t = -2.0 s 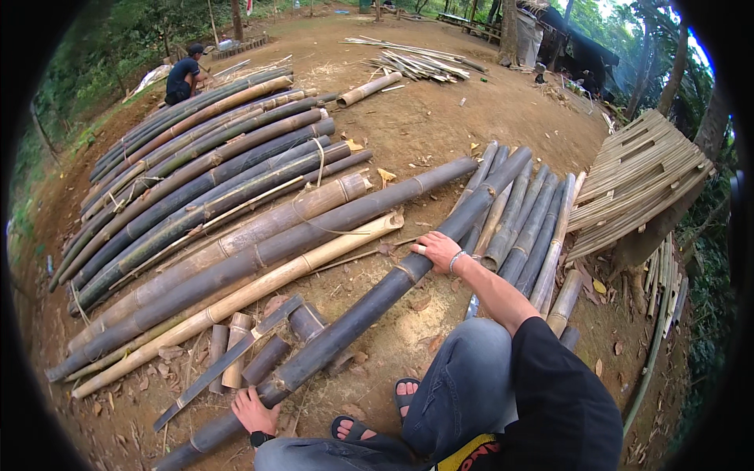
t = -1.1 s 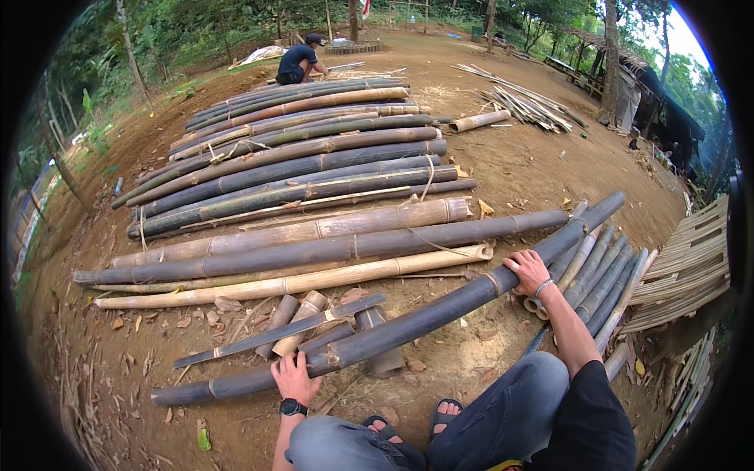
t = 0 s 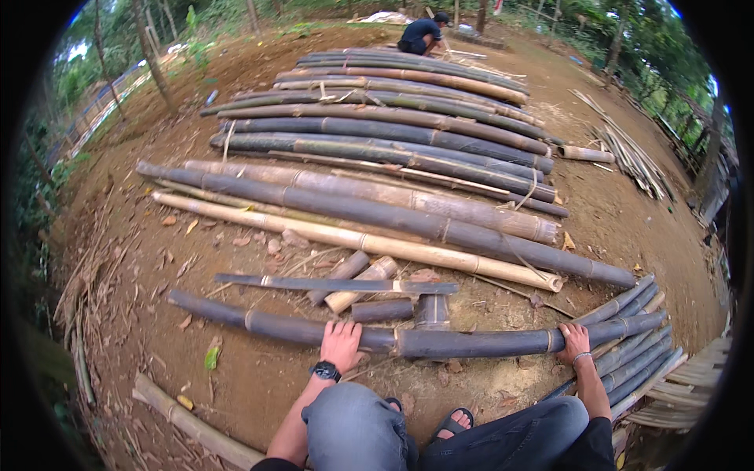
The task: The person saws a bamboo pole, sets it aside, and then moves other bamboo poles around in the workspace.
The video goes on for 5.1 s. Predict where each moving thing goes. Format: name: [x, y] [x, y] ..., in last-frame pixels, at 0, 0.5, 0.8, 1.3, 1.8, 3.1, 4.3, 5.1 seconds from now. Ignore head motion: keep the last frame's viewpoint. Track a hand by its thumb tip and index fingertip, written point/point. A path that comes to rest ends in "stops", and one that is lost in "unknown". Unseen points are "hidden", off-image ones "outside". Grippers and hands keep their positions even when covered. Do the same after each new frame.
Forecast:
left hand: [363, 356]/[359, 326] [367, 361]/[362, 332] [367, 356]/[363, 328] [360, 354]/[361, 326] [378, 343]/[378, 317] [363, 346]/[364, 312] [361, 342]/[368, 310] [363, 336]/[369, 307]
right hand: [559, 355]/[561, 327] [562, 349]/[565, 320] [563, 350]/[565, 322] [562, 352]/[561, 324] [567, 353]/[577, 321] [541, 337]/[529, 345] [524, 363]/[516, 338] [524, 348]/[525, 322]

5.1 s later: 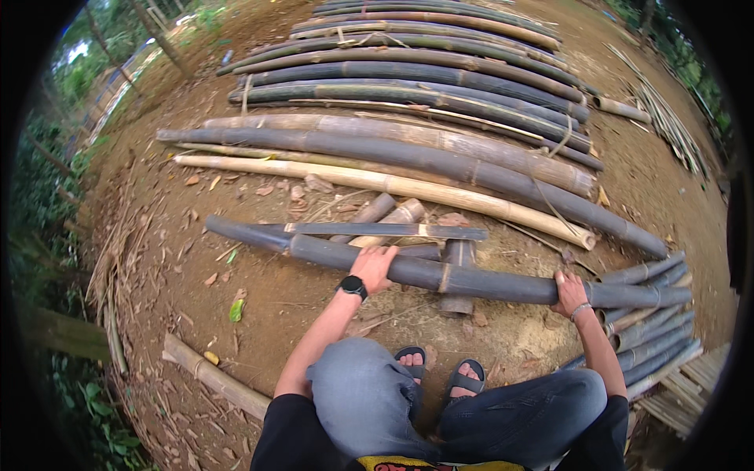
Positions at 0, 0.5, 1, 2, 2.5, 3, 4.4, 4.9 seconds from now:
long dark bamboo pole: [474, 283] [476, 283] [483, 288] [441, 284] [458, 290] [454, 289] [468, 291] [470, 292]
flat dark bamboo slat: [371, 230] [371, 230] [357, 229] [326, 237] [336, 253] [335, 272] [345, 298] [347, 296]
left hand: [388, 282]/[395, 252] [400, 283]/[405, 255] [401, 287]/[406, 259] [292, 260]/[271, 263] [225, 216]/[203, 223] [208, 222]/[201, 230] [198, 227]/[188, 237] [200, 227]/[190, 236]
right hand: [553, 306]/[556, 278] [560, 310]/[563, 278] [470, 248]/[469, 218] [463, 283]/[466, 262] [462, 293]/[461, 270] [447, 304]/[446, 277] [487, 297]/[489, 266] [486, 295]/[490, 276]

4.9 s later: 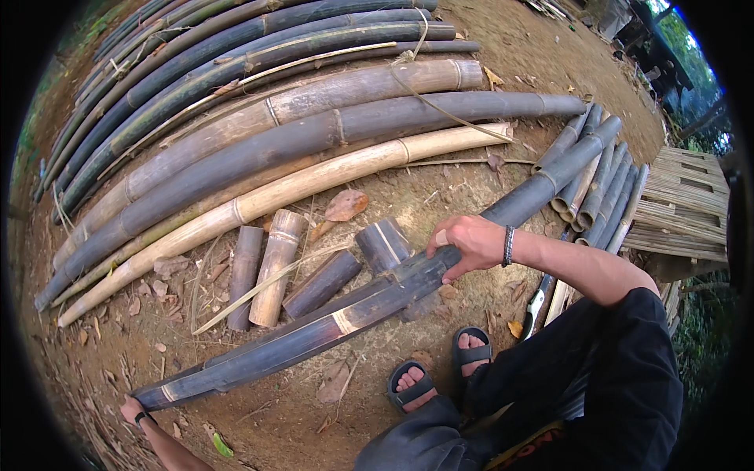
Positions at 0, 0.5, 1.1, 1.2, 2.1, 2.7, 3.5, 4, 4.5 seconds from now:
long dark bamboo pole: [418, 278] [416, 273] [428, 264] [430, 262] [441, 262] stops
flat dark bamboo slat: [289, 341] [284, 342] [281, 339] [282, 337] [328, 316] [325, 312] [315, 315] [311, 315] [307, 316]
left hand: [125, 390]/[127, 405] [127, 398]/[132, 412] [133, 395]/[136, 411] [132, 395]/[136, 412] [139, 381]/[143, 396] stops
right hand: [446, 279]/[435, 252] [441, 269]/[427, 248] [452, 273]/[425, 239] [456, 275]/[429, 238] [496, 253]/[485, 220] [484, 231]/[476, 216] [476, 232]/[475, 223] stops

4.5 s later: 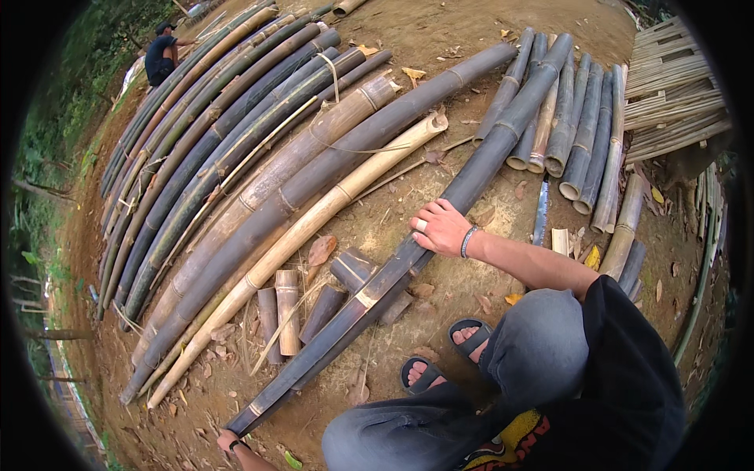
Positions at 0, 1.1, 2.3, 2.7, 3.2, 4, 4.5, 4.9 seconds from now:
flat dark bamboo slat: [320, 341] [325, 340] [289, 372] [319, 349] [314, 351] [321, 346] [310, 354] [307, 355]
hand saw with white handle: [540, 226] [540, 226] [540, 226] [540, 226] [540, 226] [526, 251] [532, 247] [545, 252]
left hand: [218, 426]/[224, 437] [217, 423]/[222, 433] [393, 305]/[349, 248] [406, 286]/[370, 251] [400, 287]/[373, 267] [399, 291]/[369, 267] [395, 292]/[372, 261] [400, 286]/[374, 263]
right hand: [414, 236]/[414, 226] [412, 238]/[410, 228] [411, 236]/[411, 227] [406, 238]/[406, 229] [413, 230]/[410, 208] [512, 293]/[528, 280] [522, 287]/[533, 281] [536, 287]/[541, 288]

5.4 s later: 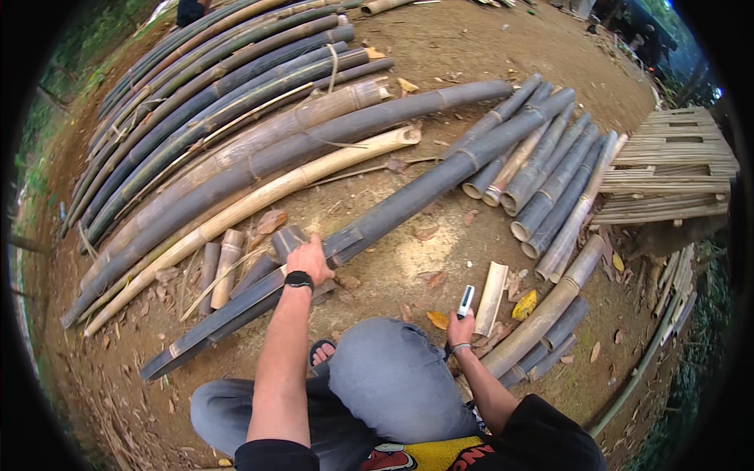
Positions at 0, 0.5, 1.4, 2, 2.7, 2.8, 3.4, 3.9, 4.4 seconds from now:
hand saw with white handle: [468, 292] [475, 275] [383, 258] [376, 247] [372, 239] [376, 246] [382, 253] [370, 236] [370, 235]
right hand: [453, 309]/[458, 315] [453, 314]/[458, 318] [399, 298]/[410, 289] [394, 291]/[406, 282] [391, 283]/[403, 274] [394, 286]/[406, 277] [397, 292]/[408, 281] [387, 280]/[400, 273] [388, 279]/[400, 274]

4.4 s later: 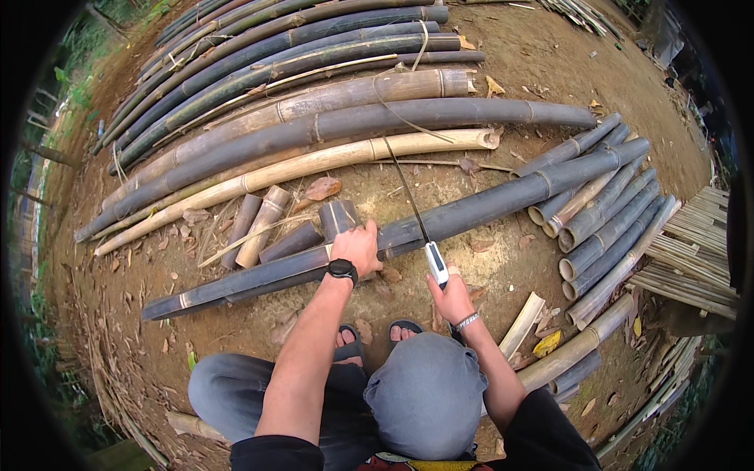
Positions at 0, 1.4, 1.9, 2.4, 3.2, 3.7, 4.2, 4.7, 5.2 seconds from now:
hand saw with white handle: [425, 234] [430, 248] [432, 247] [432, 252] [435, 250] [430, 239] [429, 237] [434, 250] [438, 280]
right hand: [431, 284]/[443, 282] [438, 293]/[448, 294] [439, 296]/[449, 297] [439, 298]/[448, 300] [440, 300]/[448, 300] [436, 293]/[444, 294] [436, 294]/[446, 296] [439, 298]/[448, 299] [444, 320]/[452, 320]

